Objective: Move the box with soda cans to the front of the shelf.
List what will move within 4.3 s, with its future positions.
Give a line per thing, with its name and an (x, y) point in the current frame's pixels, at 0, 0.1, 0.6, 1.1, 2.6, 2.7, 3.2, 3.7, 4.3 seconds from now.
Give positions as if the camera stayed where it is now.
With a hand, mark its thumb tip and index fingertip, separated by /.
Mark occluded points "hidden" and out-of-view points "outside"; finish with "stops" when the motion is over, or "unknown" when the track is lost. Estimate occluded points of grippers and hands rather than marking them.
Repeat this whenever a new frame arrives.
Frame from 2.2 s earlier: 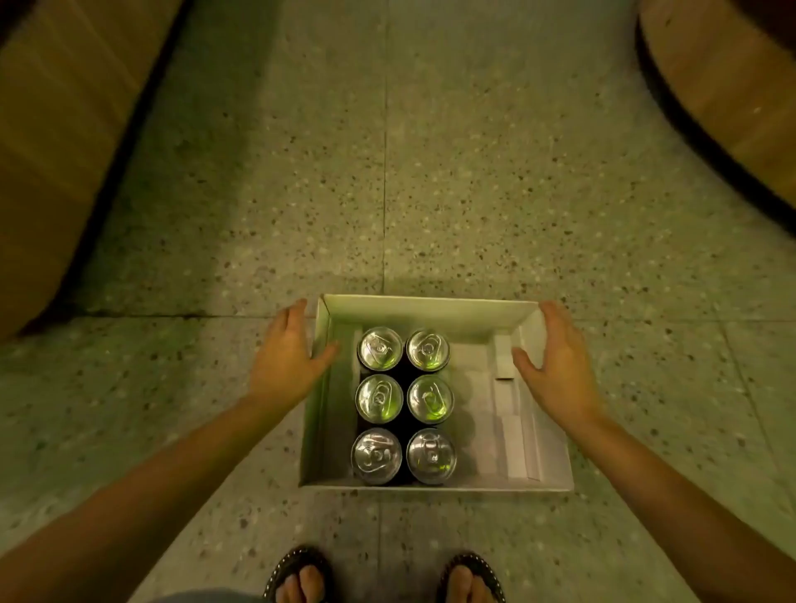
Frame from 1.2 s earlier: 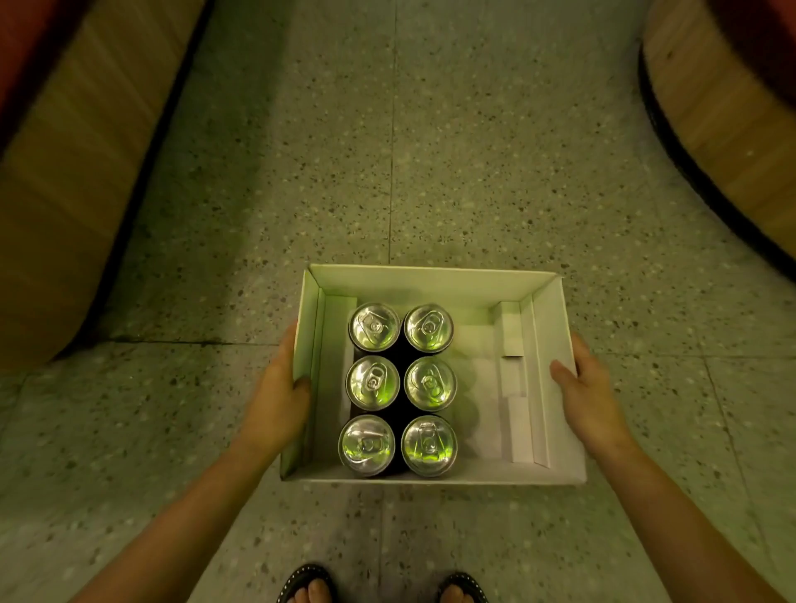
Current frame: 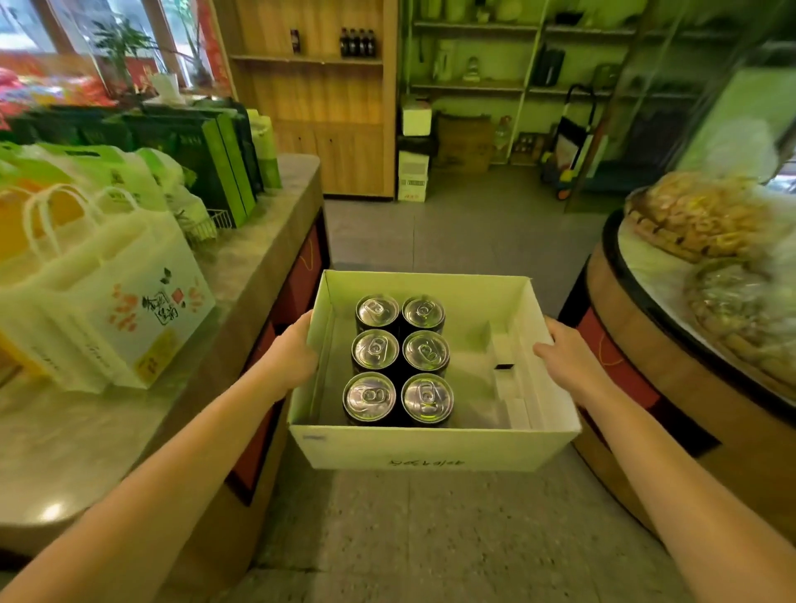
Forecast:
white cardboard box: (433, 370) (426, 358) (421, 246) (399, 155) (330, 74) (324, 73) (286, 71) (274, 82) (285, 129)
left hand: (331, 350)/(336, 312) (329, 332)/(332, 298) (357, 228)/(357, 210) (349, 137)/(349, 132) (302, 70)/(299, 70) (295, 68)/(291, 67) (262, 72)/(256, 66) (251, 83)/(249, 76) (262, 129)/(264, 126)
right hand: (537, 344)/(521, 324) (528, 331)/(513, 311) (494, 223)/(484, 217) (444, 134)/(438, 133) (351, 63)/(348, 63) (343, 63)/(340, 63) (305, 63)/(303, 63) (295, 80)/(297, 79) (303, 126)/(307, 127)

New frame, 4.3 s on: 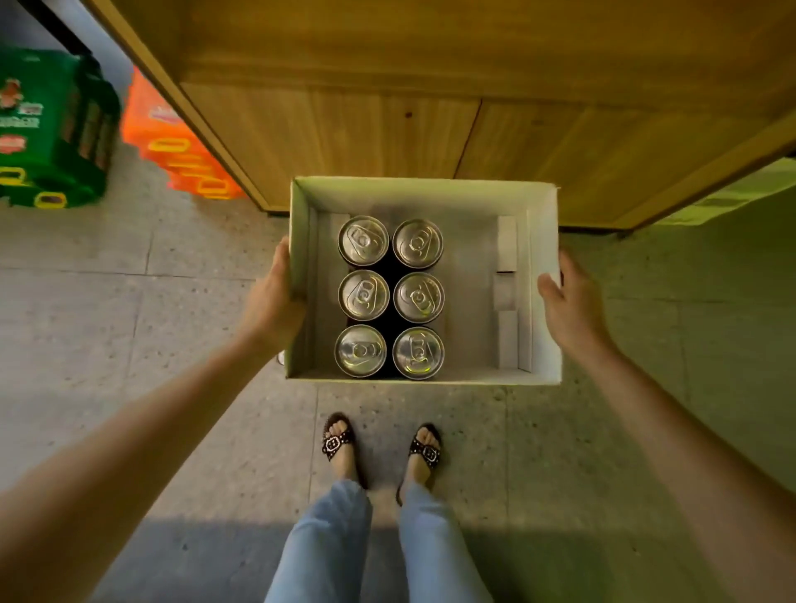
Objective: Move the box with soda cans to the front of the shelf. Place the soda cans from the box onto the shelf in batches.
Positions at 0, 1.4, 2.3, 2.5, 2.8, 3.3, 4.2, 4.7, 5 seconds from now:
white cardboard box: (424, 281) (400, 342) stops
black Pepsi can: (364, 242) (364, 242) (376, 338) (376, 336) (376, 335) (370, 304) hidden hidden hidden
black Pepsi can: (418, 245) (418, 245) (386, 337) (385, 336) (384, 337) (390, 305) hidden hidden hidden
left hand: (301, 299)/(298, 243) (357, 343)/(350, 319) (384, 335)/(380, 314) (386, 336)/(383, 312) (388, 336)/(385, 313) (388, 306)/(386, 277) unknown
right hand: (538, 275)/(544, 246) (444, 334)/(451, 321) (390, 330)/(395, 312) (391, 334)/(395, 312) (390, 336)/(395, 314) (395, 304)/(406, 271) unknown

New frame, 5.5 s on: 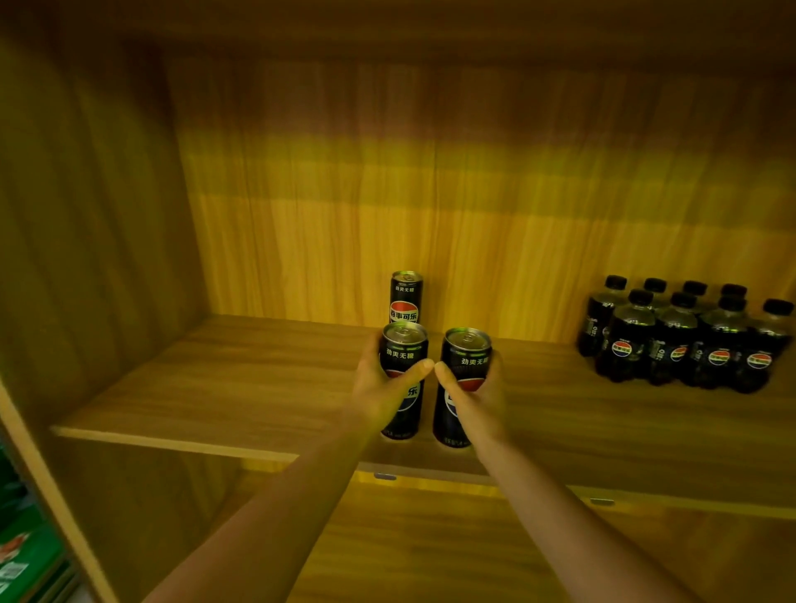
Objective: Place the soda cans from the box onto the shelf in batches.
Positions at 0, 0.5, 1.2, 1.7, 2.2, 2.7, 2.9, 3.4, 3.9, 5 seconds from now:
black Pepsi can: (402, 380) (406, 377) (406, 336) (407, 331) (406, 319) stops
black Pepsi can: (461, 387) (458, 382) (447, 339) (446, 334) (444, 321) stops
left hand: (433, 360)/(406, 328) (418, 416)/(380, 386) (412, 377)/(380, 351) (417, 375)/(376, 361) (382, 425)/(355, 363) outside/(218, 464) outside/(131, 600) outside outside outside
right hand: (434, 364)/(467, 342) (433, 421)/(465, 407) (421, 374)/(453, 367) (424, 373)/(462, 371) (416, 448)/(445, 391) outside/(350, 487) outside outside outside outside

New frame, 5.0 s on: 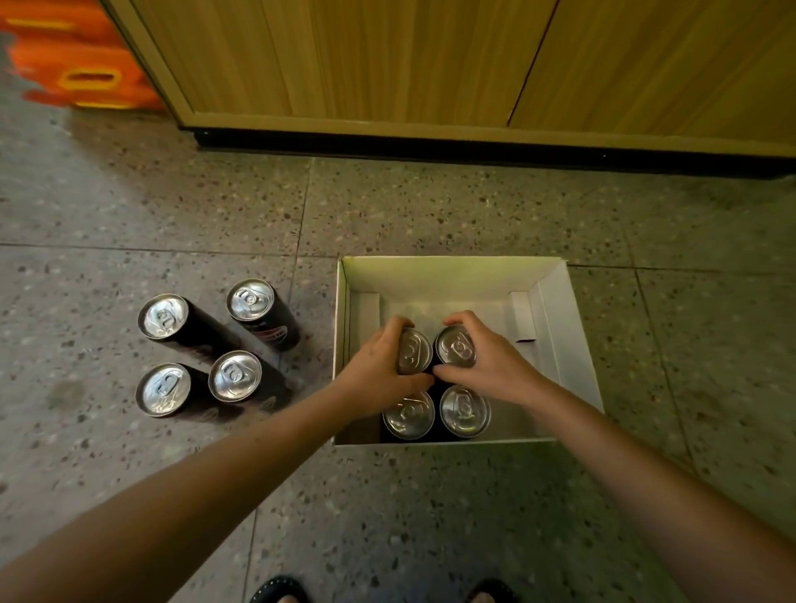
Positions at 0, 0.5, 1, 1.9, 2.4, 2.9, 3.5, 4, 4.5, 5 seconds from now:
black Pepsi can: (409, 354) (408, 329) hidden hidden hidden hidden hidden hidden hidden hidden
black Pepsi can: (454, 352) (458, 333) hidden hidden hidden hidden hidden hidden hidden hidden
left hand: (435, 378)/(416, 327) (429, 360)/(411, 312) (525, 69)/outside unknown
right hand: (428, 371)/(440, 320) (429, 362)/(442, 316) (536, 1)/outside unknown

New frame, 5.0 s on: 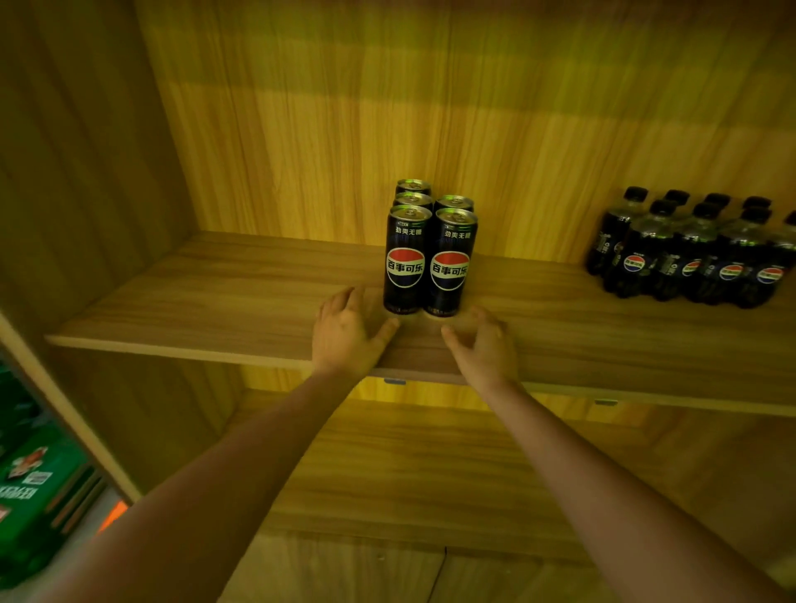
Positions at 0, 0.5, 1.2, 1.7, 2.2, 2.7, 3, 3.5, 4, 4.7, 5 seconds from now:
left hand: (395, 315)/(358, 279) (329, 489)/(287, 371) outside outside outside outside outside outside outside outside outside
right hand: (443, 326)/(469, 305) (366, 474)/(398, 356) outside outside outside outside outside outside outside outside outside

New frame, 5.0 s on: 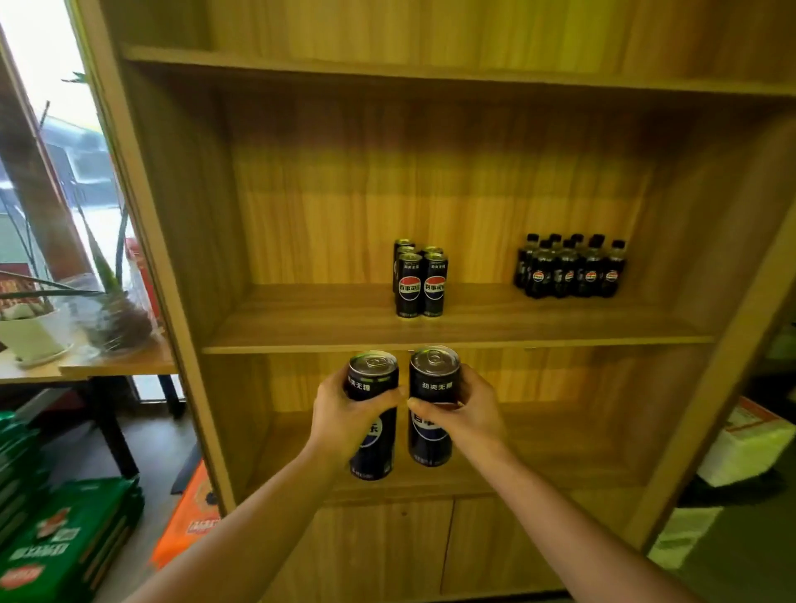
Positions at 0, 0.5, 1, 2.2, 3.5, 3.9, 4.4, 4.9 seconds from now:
black Pepsi can: (372, 414) (424, 291) (421, 282) (413, 291) stops
black Pepsi can: (432, 405) (458, 294) (449, 285) (441, 294) stops
left hand: (408, 391)/(381, 365) (436, 289)/(415, 275) (430, 276)/(410, 266) (416, 307)/(390, 294) (414, 321)/(386, 303) (403, 315)/(369, 277) (329, 380)/(297, 319) (249, 510)/(230, 434)
right hand: (402, 405)/(430, 363) (435, 299)/(448, 278) (430, 285)/(441, 270) (431, 318)/(444, 306) (439, 318)/(453, 300) (423, 314)/(430, 273) (346, 387)/(366, 320) (283, 527)/(308, 450)

